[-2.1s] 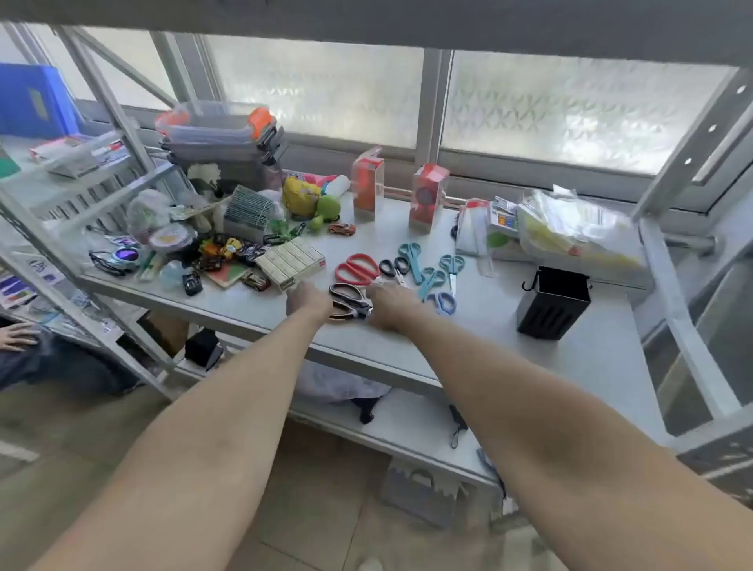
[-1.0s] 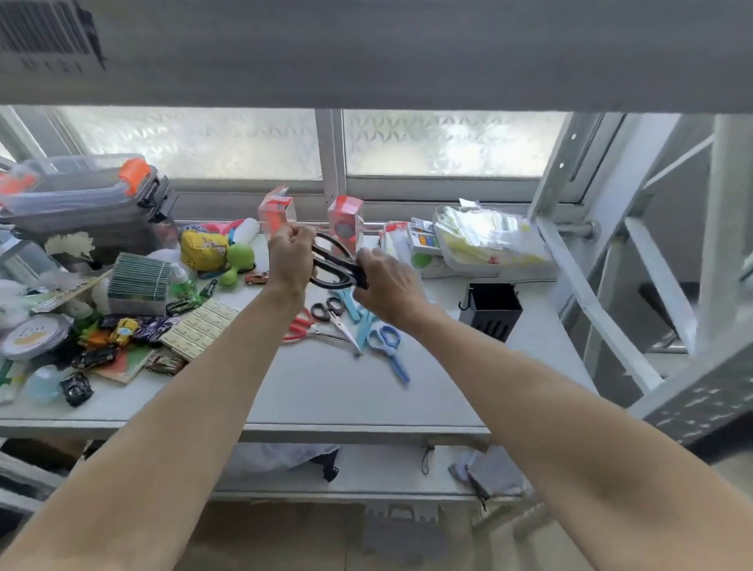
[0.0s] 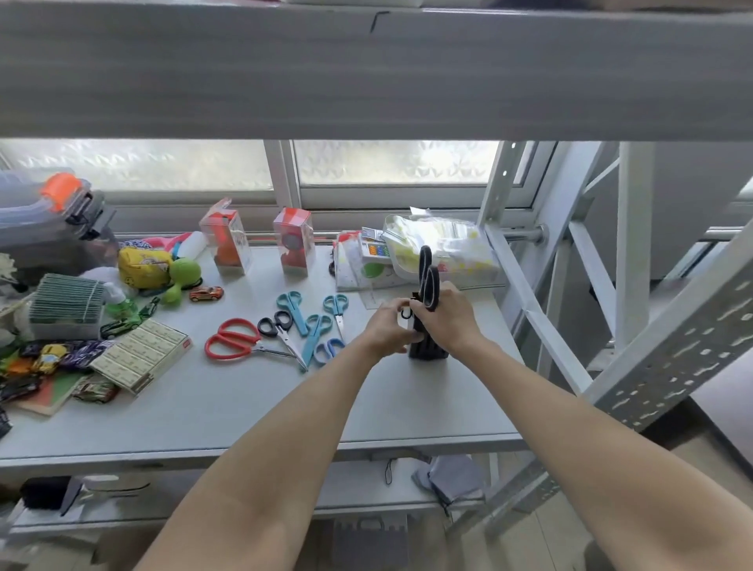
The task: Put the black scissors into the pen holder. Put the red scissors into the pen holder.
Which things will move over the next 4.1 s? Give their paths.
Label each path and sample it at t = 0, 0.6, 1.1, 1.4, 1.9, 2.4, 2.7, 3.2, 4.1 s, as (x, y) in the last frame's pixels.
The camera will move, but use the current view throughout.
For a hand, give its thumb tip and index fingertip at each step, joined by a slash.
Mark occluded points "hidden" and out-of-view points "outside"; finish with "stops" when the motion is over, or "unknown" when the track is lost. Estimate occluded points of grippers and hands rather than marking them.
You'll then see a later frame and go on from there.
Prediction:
large black scissors: (427, 286) (417, 292) (413, 294) stops
red scissors: (241, 341) (241, 341) (241, 341) (241, 341) (243, 346) (247, 333) (367, 330) (493, 266) (429, 298)
left hand: (421, 335)/(418, 305) (423, 335)/(415, 305) (385, 332)/(381, 314) (238, 338)/(231, 326) (218, 350)/(208, 343) (234, 303)/(237, 316) (326, 302)/(331, 311) (415, 330)/(404, 287) (417, 333)/(415, 301)
right hand: (414, 301)/(424, 304) (390, 314)/(416, 268) (405, 237)/(398, 240) (284, 313)/(281, 308) (262, 362)/(266, 344) (267, 359)/(262, 323) (358, 352)/(360, 322) (465, 282)/(477, 265) (450, 276)/(449, 310)

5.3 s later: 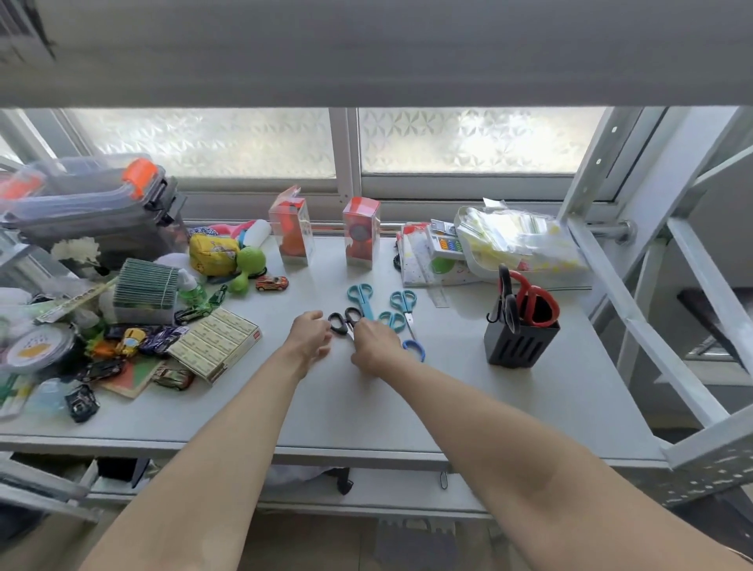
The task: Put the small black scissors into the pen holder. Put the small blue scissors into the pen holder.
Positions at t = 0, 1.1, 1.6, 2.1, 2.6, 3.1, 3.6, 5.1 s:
small black scissors: (347, 323) (685, 305) (562, 281) (554, 285) (547, 290) (547, 290) (547, 290) hidden
small blue scissors: (413, 351) (413, 351) (413, 351) (413, 351) (422, 368) (437, 372) (701, 289) hidden
left hand: (328, 328)/(326, 315) (505, 342)/(485, 298) (508, 334)/(506, 315) (498, 337)/(489, 304) (401, 348)/(394, 345) (420, 353)/(416, 359) (501, 345)/(476, 296) (486, 342)/(470, 309)
right hand: (365, 345)/(365, 335) (656, 292)/(629, 296) (547, 269)/(551, 307) (569, 278)/(555, 318) (447, 372)/(448, 369) (438, 388)/(435, 353) (636, 290)/(647, 280) (606, 314)/(578, 318)

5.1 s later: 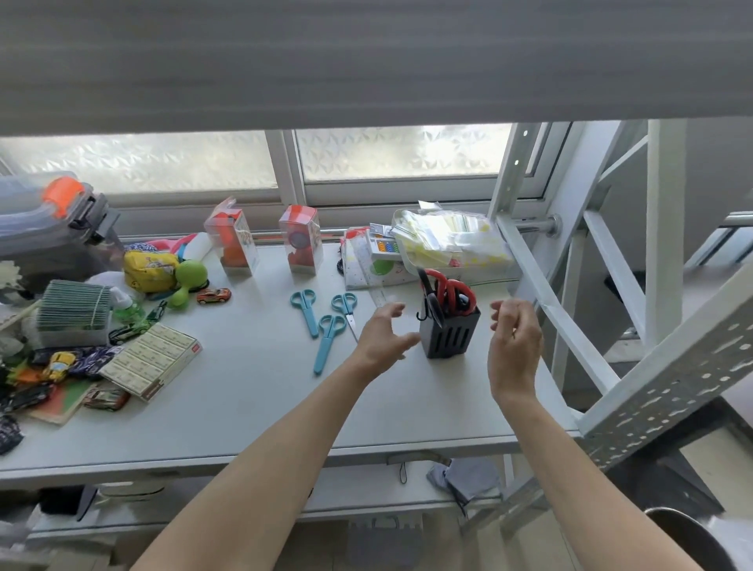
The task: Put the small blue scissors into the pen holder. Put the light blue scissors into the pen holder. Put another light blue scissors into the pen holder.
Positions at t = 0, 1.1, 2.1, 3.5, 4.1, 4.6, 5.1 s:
light blue scissors with blade cover: (328, 336) (339, 367) (504, 255) hidden hidden hidden hidden
light blue scissors with bare blades: (346, 308) (346, 308) (346, 308) (344, 307) (364, 367) (488, 330) (503, 255)
left hand: (415, 336)/(402, 306) (326, 348)/(337, 361) (446, 330)/(432, 307) (326, 328)/(323, 305) (355, 352)/(358, 357) (413, 335)/(400, 313) (443, 325)/(429, 300)
right hand: (510, 302)/(489, 307) (341, 372)/(336, 364) (500, 245)/(498, 252) (353, 321)/(351, 308) (371, 373)/(368, 360) (477, 335)/(486, 343) (499, 252)/(499, 257)

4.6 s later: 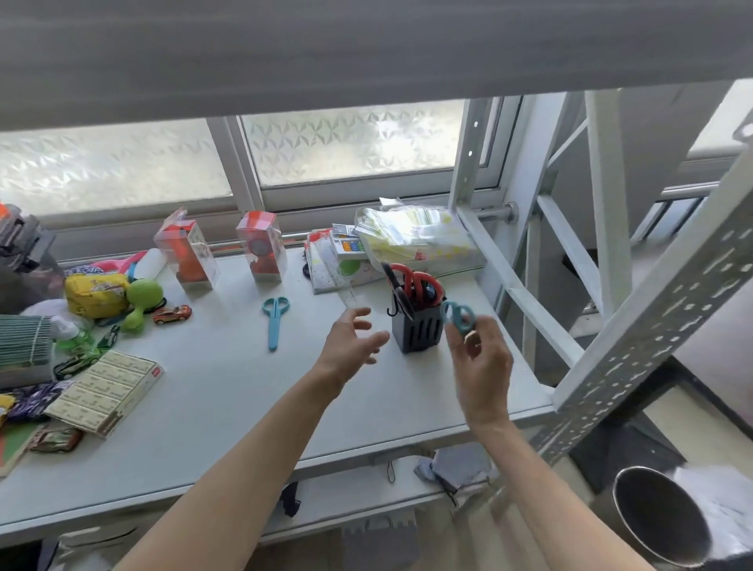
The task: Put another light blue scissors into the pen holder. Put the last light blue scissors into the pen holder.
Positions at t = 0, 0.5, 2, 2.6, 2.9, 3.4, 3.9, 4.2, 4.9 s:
light blue scissors with bare blades: (459, 318) (465, 242) (432, 275) (432, 275) (432, 275) (432, 275) (432, 275) (432, 275) hidden
light blue scissors with blade cover: (275, 317) (275, 317) (275, 317) (293, 354) (313, 385) (436, 341) (474, 247) (457, 246) (429, 273)
left hand: (387, 332)/(371, 310) (415, 318)/(399, 295) (258, 342)/(253, 332) (277, 360)/(284, 355) (297, 376)/(298, 379) (378, 336)/(367, 322) (426, 322)/(406, 300) (419, 322)/(407, 302) (436, 316)/(401, 279)
right hand: (448, 324)/(458, 331) (462, 240)/(463, 245) (292, 323)/(289, 319) (309, 365)/(304, 353) (315, 403)/(320, 384) (422, 352)/(417, 350) (462, 244)/(453, 256) (446, 247)/(441, 265) (433, 260)/(430, 275)

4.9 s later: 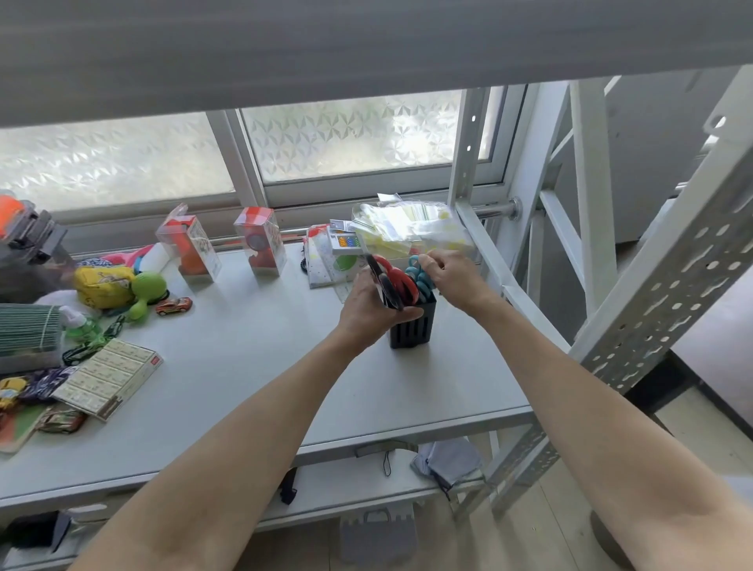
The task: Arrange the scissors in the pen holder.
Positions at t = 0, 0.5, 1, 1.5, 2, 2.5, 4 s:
large black scissors: (384, 284) (375, 277) (360, 288) stops
red scissors: (399, 283) (390, 278) (376, 282) (375, 281) (380, 284) (374, 284) (372, 283)
light blue scissors with blade cover: (420, 286) (414, 286) (400, 296) (398, 296) (403, 291) hidden (395, 298)
light blue scissors with blade cover: (416, 268) (417, 278) (410, 287) (407, 290) (409, 288) (399, 293) (407, 293)
left hand: (421, 311)/(389, 274) (415, 310)/(384, 267) (397, 326)/(390, 298) (395, 324)/(390, 296) (394, 321)/(393, 292) (391, 323)/(385, 297) (405, 314)/(390, 295)
right hand: (420, 256)/(418, 270) (414, 307)/(403, 257) (405, 309)/(387, 270) (404, 313)/(379, 290) (405, 303)/(384, 289) (401, 302)/(390, 291) (402, 309)/(396, 279)

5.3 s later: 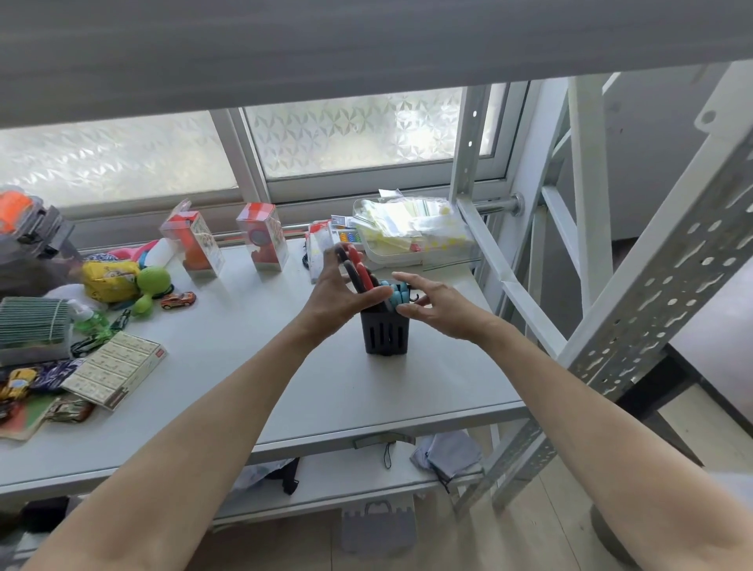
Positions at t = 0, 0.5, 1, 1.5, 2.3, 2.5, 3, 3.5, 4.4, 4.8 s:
black slotted pen holder: (385, 328) (385, 328) (385, 328) (385, 328) (385, 328) (385, 328) (355, 333) (354, 330) (351, 329) (360, 321)
left hand: (390, 291)/(355, 245) (382, 289)/(366, 239) (375, 299)/(362, 240) (374, 321)/(363, 271) (375, 320)/(362, 278) (375, 320)/(362, 284) (368, 312)/(362, 282) (366, 319)/(359, 281) (370, 308)/(353, 251) (379, 301)/(362, 250)
right hand: (397, 307)/(391, 274) (398, 306)/(382, 276) (376, 305)/(367, 276) (367, 303)/(364, 284) (383, 314)/(381, 290) (384, 307)/(376, 279) (380, 323)/(381, 278) (383, 317)/(387, 274) (379, 343)/(384, 306) (382, 336)/(387, 299)

